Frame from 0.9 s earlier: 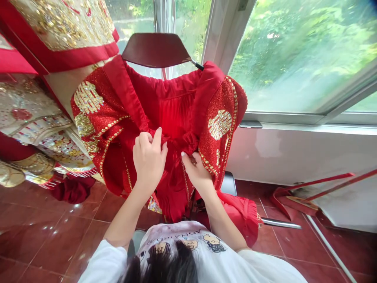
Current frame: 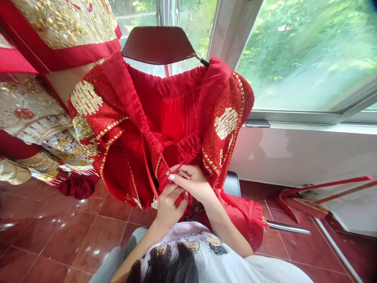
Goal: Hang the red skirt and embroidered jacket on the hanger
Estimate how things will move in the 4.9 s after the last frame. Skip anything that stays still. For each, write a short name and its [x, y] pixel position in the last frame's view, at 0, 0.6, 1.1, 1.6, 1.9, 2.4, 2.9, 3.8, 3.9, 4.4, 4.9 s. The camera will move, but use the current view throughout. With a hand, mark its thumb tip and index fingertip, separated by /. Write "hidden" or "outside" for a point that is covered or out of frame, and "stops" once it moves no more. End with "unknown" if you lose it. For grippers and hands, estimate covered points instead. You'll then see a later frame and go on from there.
red pleated skirt with gold embroidery: [171, 153] [170, 154] [169, 151] [169, 154] [170, 155] [172, 155] [174, 159] [173, 167] [174, 162] [176, 156] [182, 161]
left hand: [183, 194]/[190, 190] [163, 174]/[166, 169] [170, 163]/[162, 160] [113, 175]/[110, 170] [134, 168]/[133, 161] [168, 165]/[160, 177] [77, 127]/[79, 135] [198, 140]/[183, 125] [199, 131]/[189, 123] [191, 98]/[193, 104] [191, 95]/[190, 102]
right hand: [168, 176]/[169, 173] [170, 175]/[171, 175] [170, 177]/[167, 179] [172, 175]/[170, 178] [178, 173]/[175, 179] [181, 167]/[181, 165] [233, 129]/[225, 128] [210, 128]/[211, 124] [207, 139]/[205, 133] [245, 107]/[244, 96] unknown

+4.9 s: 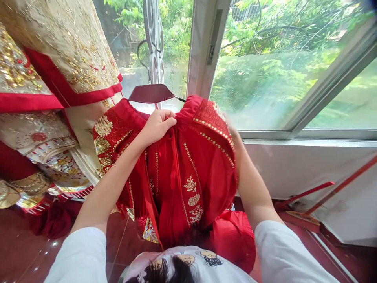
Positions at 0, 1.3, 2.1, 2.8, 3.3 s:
red pleated skirt with gold embroidery: [171, 169] [167, 174] [164, 164] stops
left hand: [175, 123]/[174, 127] [165, 147]/[170, 152] [128, 124]/[127, 123] [156, 112]/[153, 116] [163, 121]/[162, 124]

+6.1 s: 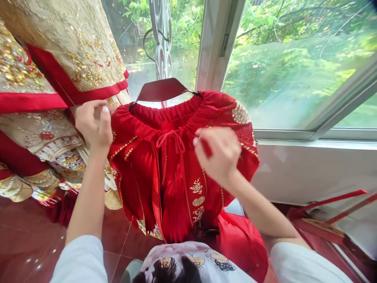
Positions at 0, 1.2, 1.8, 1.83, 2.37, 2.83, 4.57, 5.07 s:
red pleated skirt with gold embroidery: [176, 169] [169, 166] [164, 172] [164, 172] [166, 158] [165, 154] [172, 165] [169, 164]
right hand: [194, 141]/[191, 138] [171, 175]/[170, 175] [166, 150]/[165, 152] [166, 150]/[164, 153] [166, 162]/[168, 172] [166, 147]/[167, 156] [191, 190]/[192, 194] [209, 159]/[215, 157]

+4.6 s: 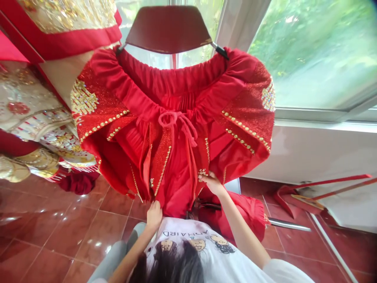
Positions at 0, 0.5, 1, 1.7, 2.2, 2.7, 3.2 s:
red pleated skirt with gold embroidery: [176, 145] [175, 145] [176, 144] [175, 146] [176, 154] [183, 151] [184, 136]
left hand: [161, 205]/[164, 202] [130, 147]/[126, 146] [125, 165]/[123, 177] [157, 175]/[155, 180] [103, 80]/[109, 54] [95, 60]/[113, 79] [144, 132]/[121, 104]
right hand: [197, 173]/[197, 175] [223, 140]/[228, 138] [232, 143]/[229, 142] [200, 165]/[201, 167] [223, 84]/[228, 59] [266, 37]/[256, 64] [272, 119]/[273, 104]

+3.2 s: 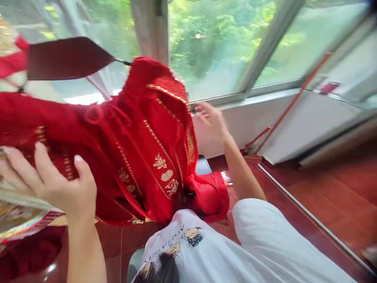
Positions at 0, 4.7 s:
red pleated skirt with gold embroidery: [135, 149] [138, 170]
dark red hanger with metal hook: [68, 59] [52, 78]
red jacket with gold phoenix embroidery: [209, 195] [67, 202]
left hand: [89, 160]/[47, 142] [37, 95]/[24, 72]
right hand: [197, 115]/[195, 105] [22, 63]/[20, 73]

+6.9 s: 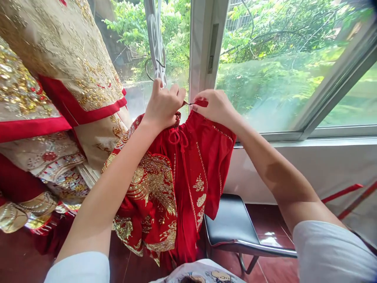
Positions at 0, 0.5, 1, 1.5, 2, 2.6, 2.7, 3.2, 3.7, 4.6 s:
dark red hanger with metal hook: [170, 102] [159, 109] [164, 108] [164, 107] [163, 109] [163, 107] [163, 108] [169, 110] [169, 106] [158, 108]
red jacket with gold phoenix embroidery: [150, 189] [147, 188] [144, 191] [139, 186] [138, 186] [141, 184] [141, 184] [143, 193] [144, 189] [146, 187]
left hand: [181, 106]/[183, 100] [185, 103]/[183, 101] [181, 112]/[185, 97] [141, 128]/[132, 130] [146, 121]/[145, 118] [147, 120]/[142, 113] [150, 121]/[144, 112] [170, 118]/[181, 117] [172, 112]/[183, 111] [180, 113]/[184, 111]
right hand: [193, 106]/[193, 105] [189, 110]/[194, 110] [189, 103]/[192, 105] [187, 111]/[192, 112] [181, 114]/[185, 119] [166, 127]/[168, 132] [168, 125]/[169, 130] [171, 120]/[174, 124] [194, 106]/[190, 100] [200, 114]/[200, 114]

